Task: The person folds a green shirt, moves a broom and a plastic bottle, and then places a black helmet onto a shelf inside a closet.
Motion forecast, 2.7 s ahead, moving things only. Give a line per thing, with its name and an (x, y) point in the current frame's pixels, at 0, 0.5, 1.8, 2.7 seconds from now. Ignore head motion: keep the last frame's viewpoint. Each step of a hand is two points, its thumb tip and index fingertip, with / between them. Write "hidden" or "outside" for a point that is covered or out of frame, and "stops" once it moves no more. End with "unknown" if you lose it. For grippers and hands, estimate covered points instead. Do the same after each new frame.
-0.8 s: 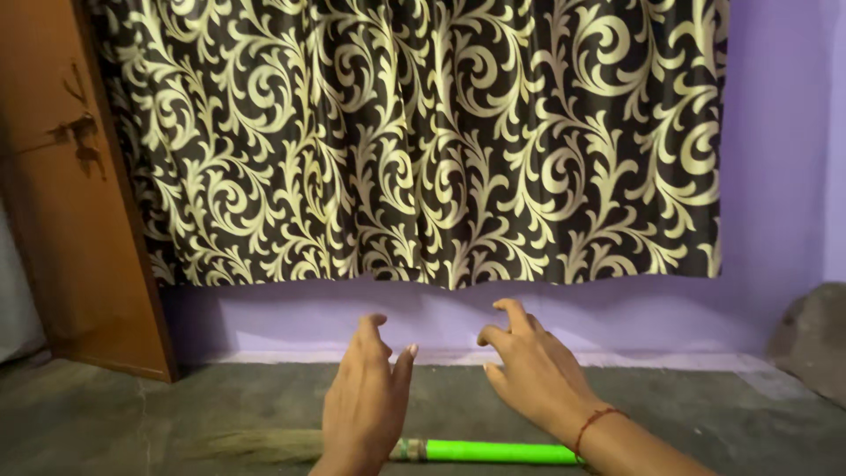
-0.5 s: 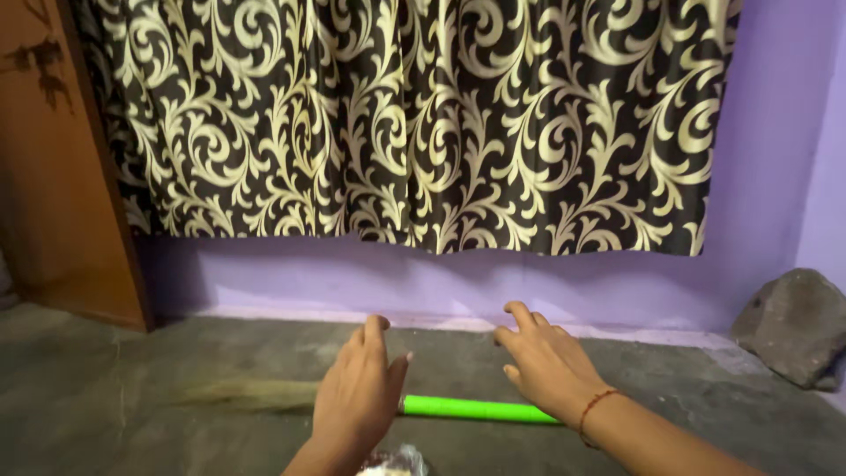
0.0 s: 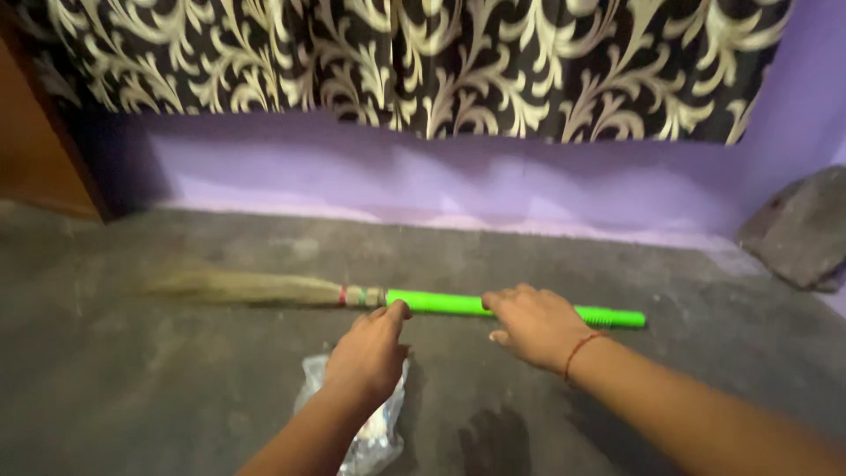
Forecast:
grass broom with green handle: (403, 300) (403, 300) (398, 349) (503, 217)
left hand: (408, 350)/(402, 317) (406, 389)/(406, 373) (408, 387)/(386, 355) (473, 289)/(452, 264)
right hand: (495, 340)/(491, 310) (462, 361)/(461, 338) (439, 364)/(458, 346) (470, 244)/(458, 271)

